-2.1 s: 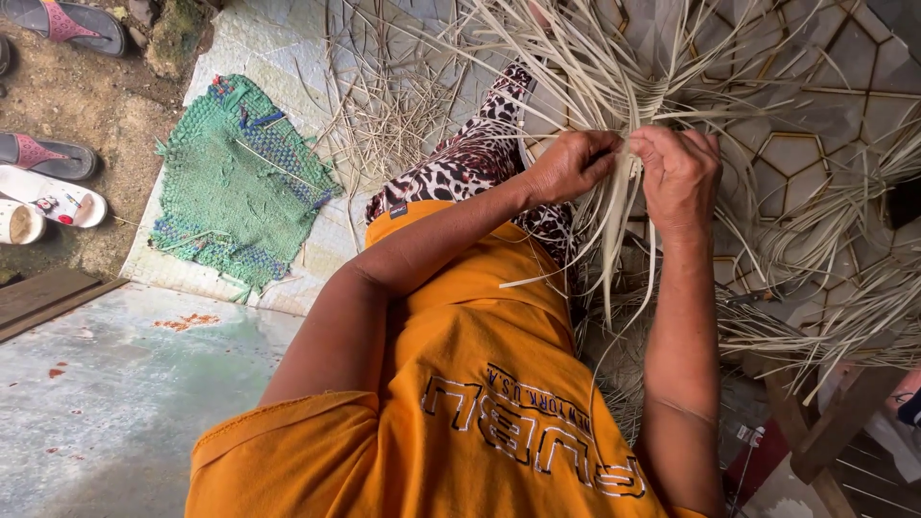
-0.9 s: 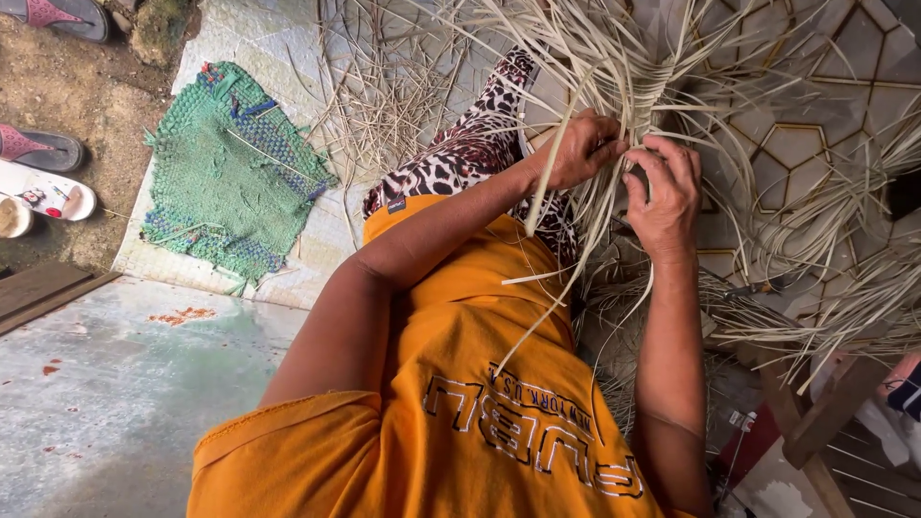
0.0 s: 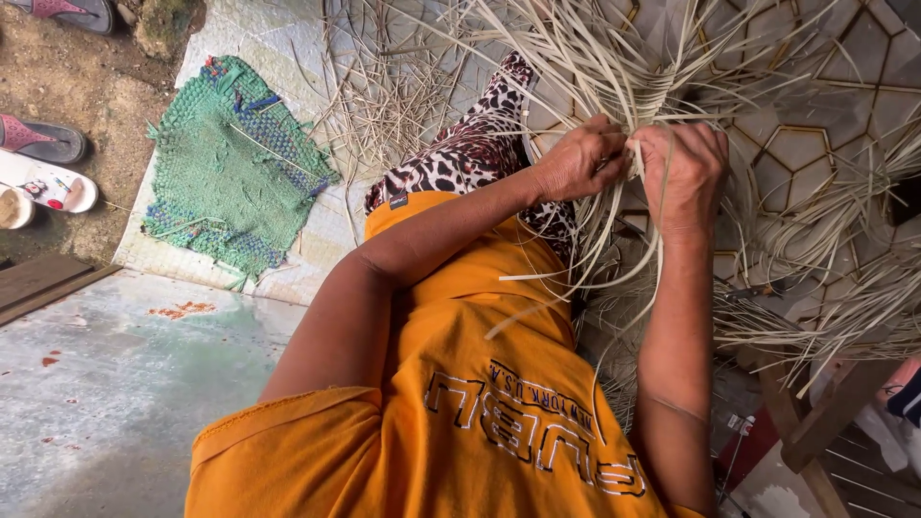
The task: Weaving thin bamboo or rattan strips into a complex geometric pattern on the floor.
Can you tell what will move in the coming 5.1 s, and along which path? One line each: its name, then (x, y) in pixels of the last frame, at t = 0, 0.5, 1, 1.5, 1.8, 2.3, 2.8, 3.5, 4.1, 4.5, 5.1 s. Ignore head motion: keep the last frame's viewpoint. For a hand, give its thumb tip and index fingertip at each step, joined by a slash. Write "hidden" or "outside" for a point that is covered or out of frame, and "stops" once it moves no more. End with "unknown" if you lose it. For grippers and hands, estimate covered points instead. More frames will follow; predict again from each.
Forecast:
partly woven bundle of pale strips: (642, 98) (644, 100) (644, 99) (639, 86) (625, 85) (631, 93) (625, 94) (629, 89) (657, 106) (642, 117) (639, 120)
left hand: (631, 163)/(615, 164) (625, 145)/(619, 159) (628, 139)/(615, 153) (623, 139)/(602, 150) (604, 154)/(596, 157) (602, 137)/(587, 155) (610, 148)/(590, 162) (615, 128)/(592, 147) (648, 146)/(619, 162) (627, 158)/(600, 170) (623, 164)/(594, 175)
right hand: (631, 135)/(640, 137) (624, 159)/(633, 163) (627, 171)/(647, 151) (641, 129)/(651, 132) (627, 90)/(630, 92) (598, 169)/(603, 171) (623, 133)/(628, 136) (586, 212)/(570, 226) (593, 180)/(581, 194) (559, 187)/(558, 196) (553, 192)/(553, 201)

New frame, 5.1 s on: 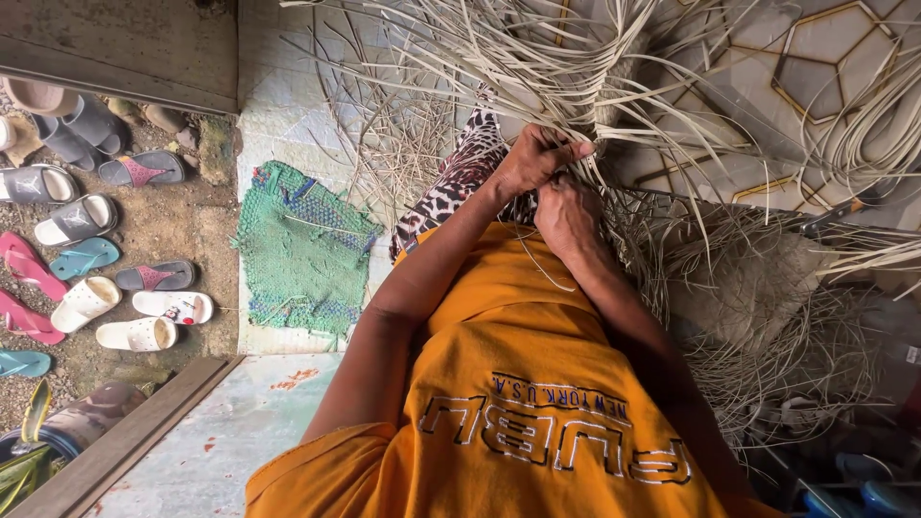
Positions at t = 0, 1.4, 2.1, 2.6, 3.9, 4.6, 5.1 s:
left hand: (588, 148)/(563, 169) (607, 147)/(579, 163) (605, 144)/(581, 157) (600, 167)/(575, 177) (583, 161)/(573, 174) (573, 166)/(574, 159) (575, 155)/(574, 162)
right hand: (541, 193)/(546, 201) (610, 146)/(616, 150) (521, 217)/(515, 211) (559, 184)/(560, 195) (603, 143)/(603, 141) (598, 132)/(603, 131) (599, 115)/(610, 126)

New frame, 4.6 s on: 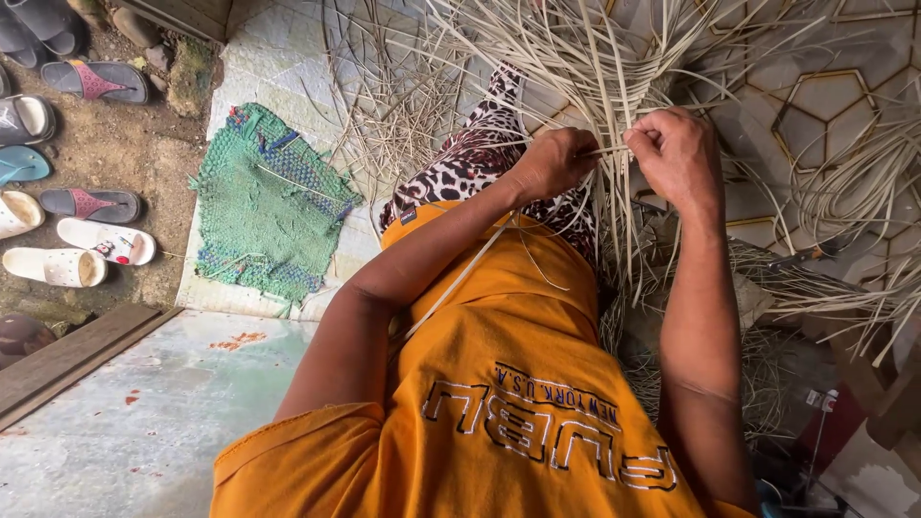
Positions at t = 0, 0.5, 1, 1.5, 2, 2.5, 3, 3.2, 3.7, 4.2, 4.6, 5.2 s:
left hand: (596, 165)/(598, 158) (611, 152)/(607, 159) (602, 151)/(598, 147) (599, 150)/(607, 147) (602, 150)/(609, 150) (602, 151)/(610, 159) (606, 148)/(611, 151) (608, 149)/(612, 154) (613, 158)/(614, 160) (613, 153)/(612, 158) (616, 165)/(612, 172) (612, 161)/(603, 174)
right hand: (632, 136)/(636, 135) (638, 118)/(646, 131) (638, 119)/(642, 121) (635, 121)/(640, 123) (638, 117)/(637, 120) (617, 153)/(618, 157) (636, 172)/(657, 144) (637, 169)/(632, 147) (622, 143)/(619, 140) (620, 158)/(623, 163) (627, 149)/(620, 148) (630, 169)/(621, 171)

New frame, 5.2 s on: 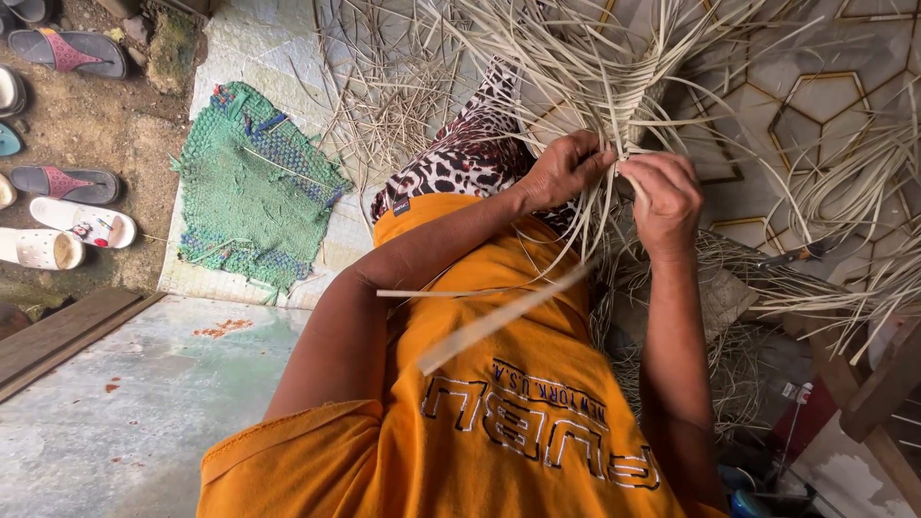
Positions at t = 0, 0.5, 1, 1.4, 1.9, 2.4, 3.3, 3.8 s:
partly woven bundle of pale strips: (619, 109) (617, 104) (619, 112) (626, 112) (639, 115) (633, 104) (658, 106) (675, 98)
left hand: (610, 158)/(601, 170) (618, 165)/(609, 177) (617, 157)/(605, 170) (619, 166)/(603, 178) (631, 176)/(609, 192) (625, 158)/(610, 180) (659, 145)/(654, 146) (672, 144)/(640, 158)
right hand: (629, 166)/(619, 168) (622, 137)/(627, 131) (620, 192)/(616, 191) (639, 176)/(640, 185) (651, 135)/(646, 132) (614, 116)/(616, 85) (612, 192)/(621, 177) (602, 189)/(620, 158)

